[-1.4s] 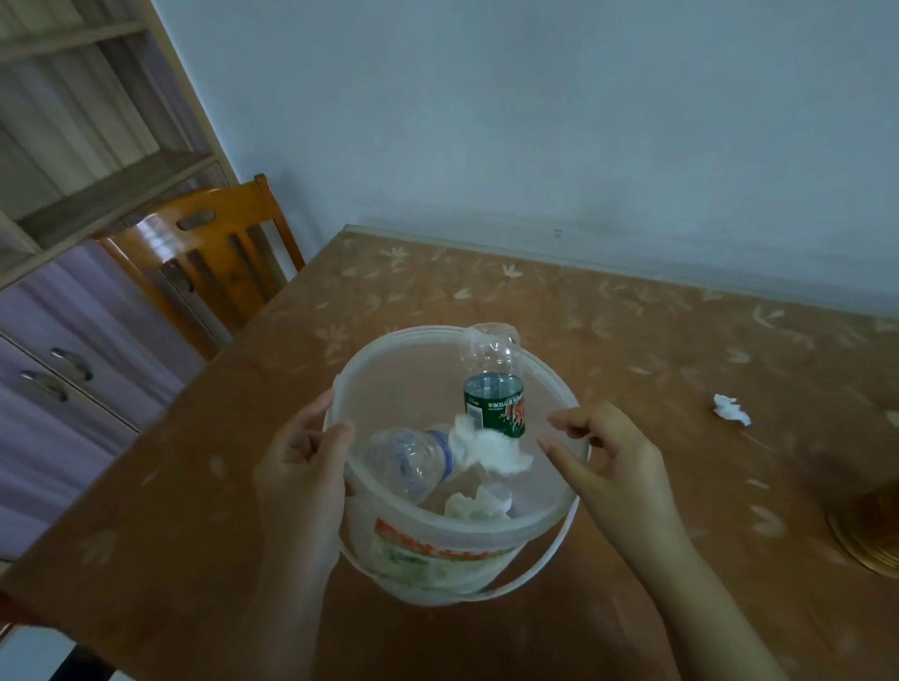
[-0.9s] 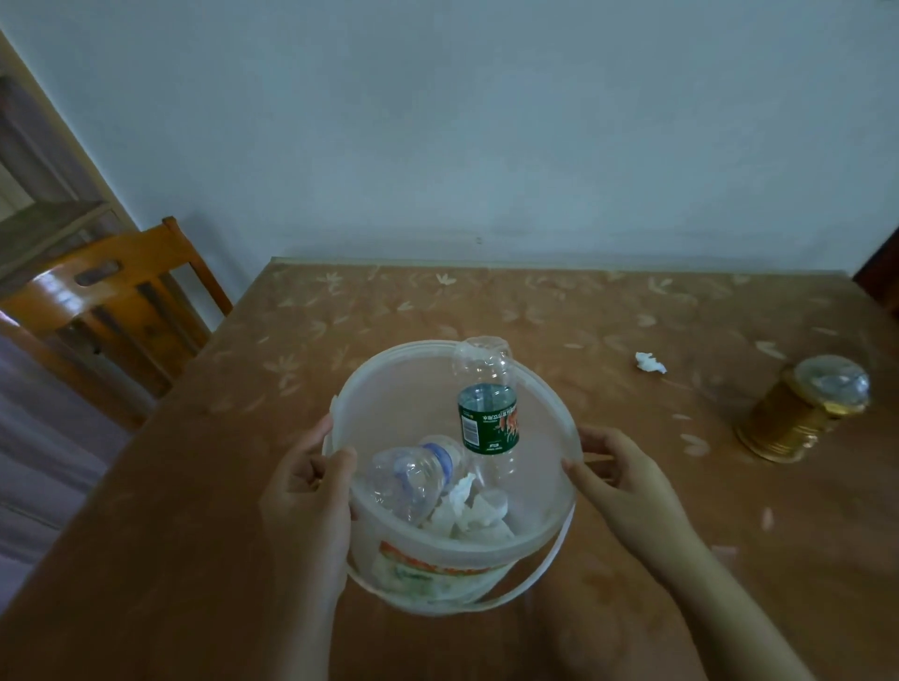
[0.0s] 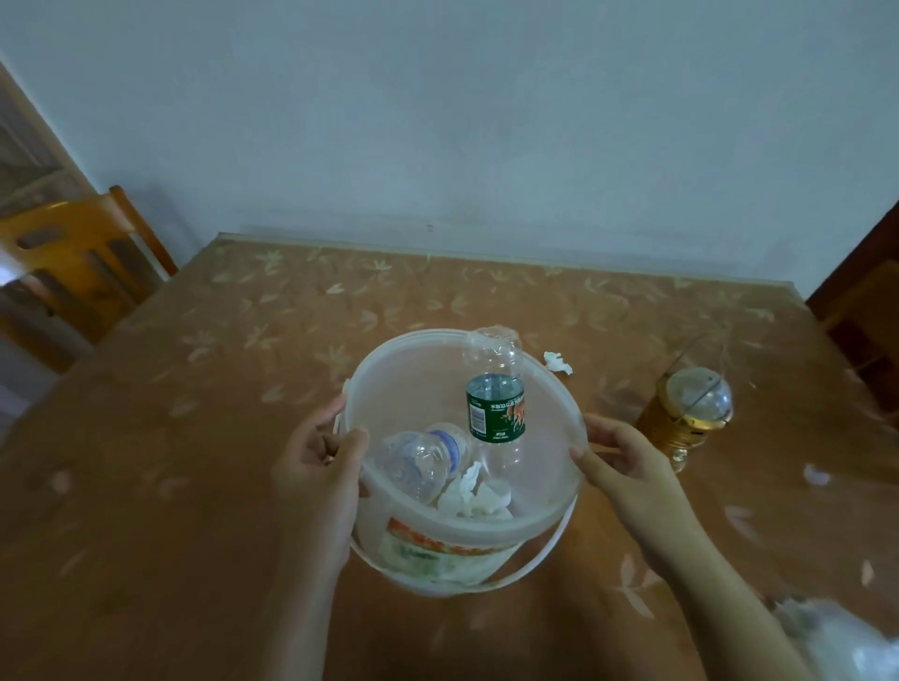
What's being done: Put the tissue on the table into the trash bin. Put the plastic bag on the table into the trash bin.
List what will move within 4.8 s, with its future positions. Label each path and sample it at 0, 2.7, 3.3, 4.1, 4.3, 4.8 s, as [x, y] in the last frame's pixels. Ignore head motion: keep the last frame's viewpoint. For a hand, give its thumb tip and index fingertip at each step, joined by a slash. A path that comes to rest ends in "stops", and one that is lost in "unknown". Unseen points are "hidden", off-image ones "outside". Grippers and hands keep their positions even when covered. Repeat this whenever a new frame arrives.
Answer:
translucent plastic trash bucket: [461, 456] [490, 401] [564, 479] outside outside outside
crumpled white tissue: [558, 364] [598, 354] hidden hidden hidden hidden
left hand: [355, 430]/[347, 396] [403, 382]/[383, 350] [452, 443]/[443, 405] [329, 639]/[336, 598] outside outside
right hand: [568, 442]/[575, 414] [592, 367]/[597, 348] [672, 468]/[677, 440] outside outside unknown

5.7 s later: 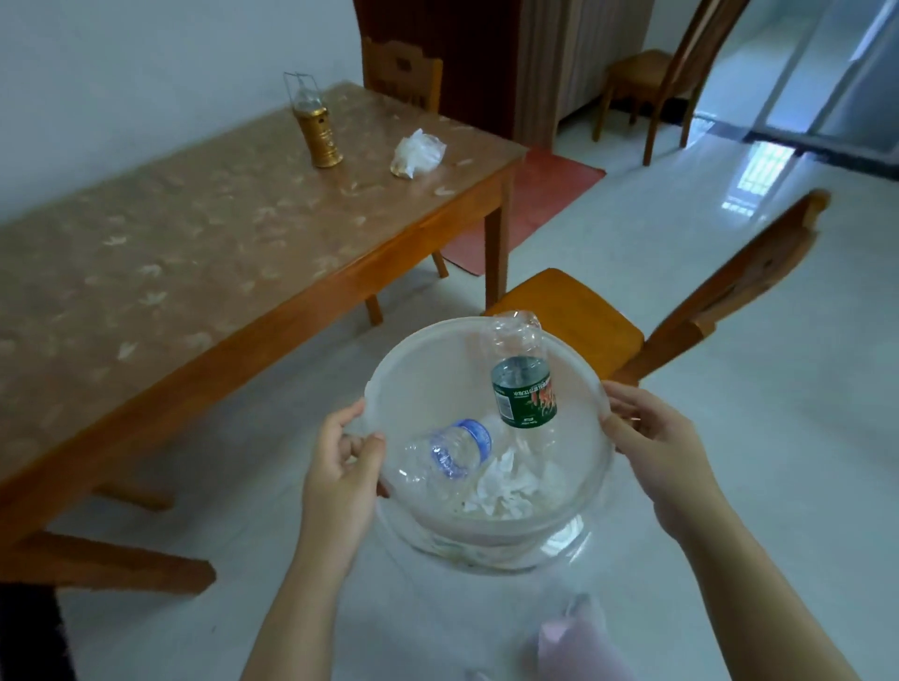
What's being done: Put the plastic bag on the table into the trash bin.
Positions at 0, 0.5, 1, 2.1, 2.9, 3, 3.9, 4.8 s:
translucent plastic trash bucket: [487, 441] [798, 559] outside outside [805, 45] [773, 39] [609, 1] [509, 47]
left hand: [376, 433]/[374, 402] [654, 521]/[656, 481] outside outside [747, 57]/[753, 33] [720, 51]/[722, 30] [600, 9]/outside [525, 44]/[519, 21]
right hand: [595, 399]/[594, 381] outside outside outside [853, 32]/[851, 17] [815, 26]/[814, 10] outside [476, 41]/[465, 38]

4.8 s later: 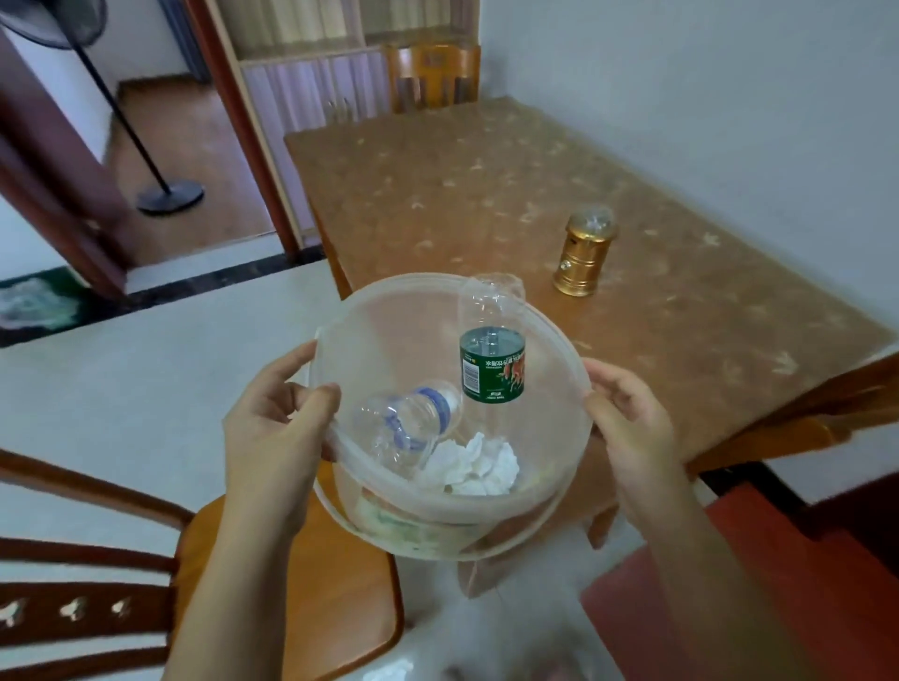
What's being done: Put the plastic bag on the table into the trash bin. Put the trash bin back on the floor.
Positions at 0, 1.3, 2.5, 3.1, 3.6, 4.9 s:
translucent plastic trash bucket: [449, 413] [390, 348] [415, 358] [424, 349] [429, 357] [737, 649]
knotted white plastic bag: hidden [506, 373] [533, 303] [453, 363] [453, 383] [453, 383]
left hand: [327, 381]/[320, 336] [296, 354]/[270, 321] [317, 343]/[302, 311] [331, 341]/[313, 306] [324, 353]/[305, 318] [558, 608]/[589, 583]
right hand: [577, 388]/[576, 357] [503, 361]/[500, 339] [551, 272]/[549, 261] [467, 311]/[462, 300] [515, 307]/[508, 292] [875, 605]/[876, 578]

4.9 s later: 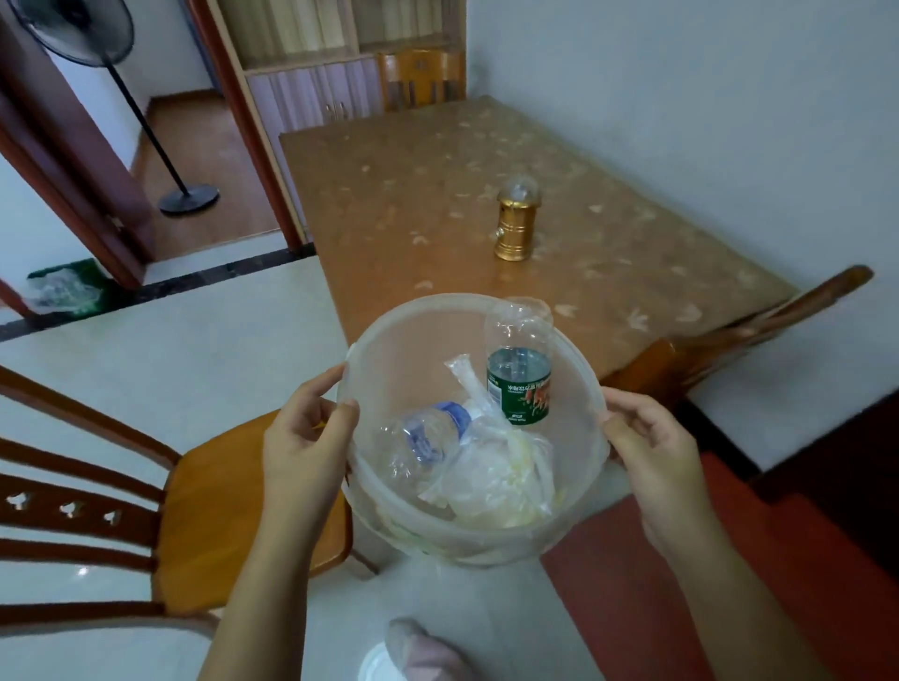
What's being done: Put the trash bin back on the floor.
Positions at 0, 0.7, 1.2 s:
translucent plastic trash bucket: [475, 427] [608, 582] [543, 628]
left hand: [350, 397]/[353, 364] [530, 551]/[531, 521] [500, 598]/[502, 577]
right hand: [597, 412]/[592, 389] [687, 625]/[689, 603] [590, 673]/[594, 655]

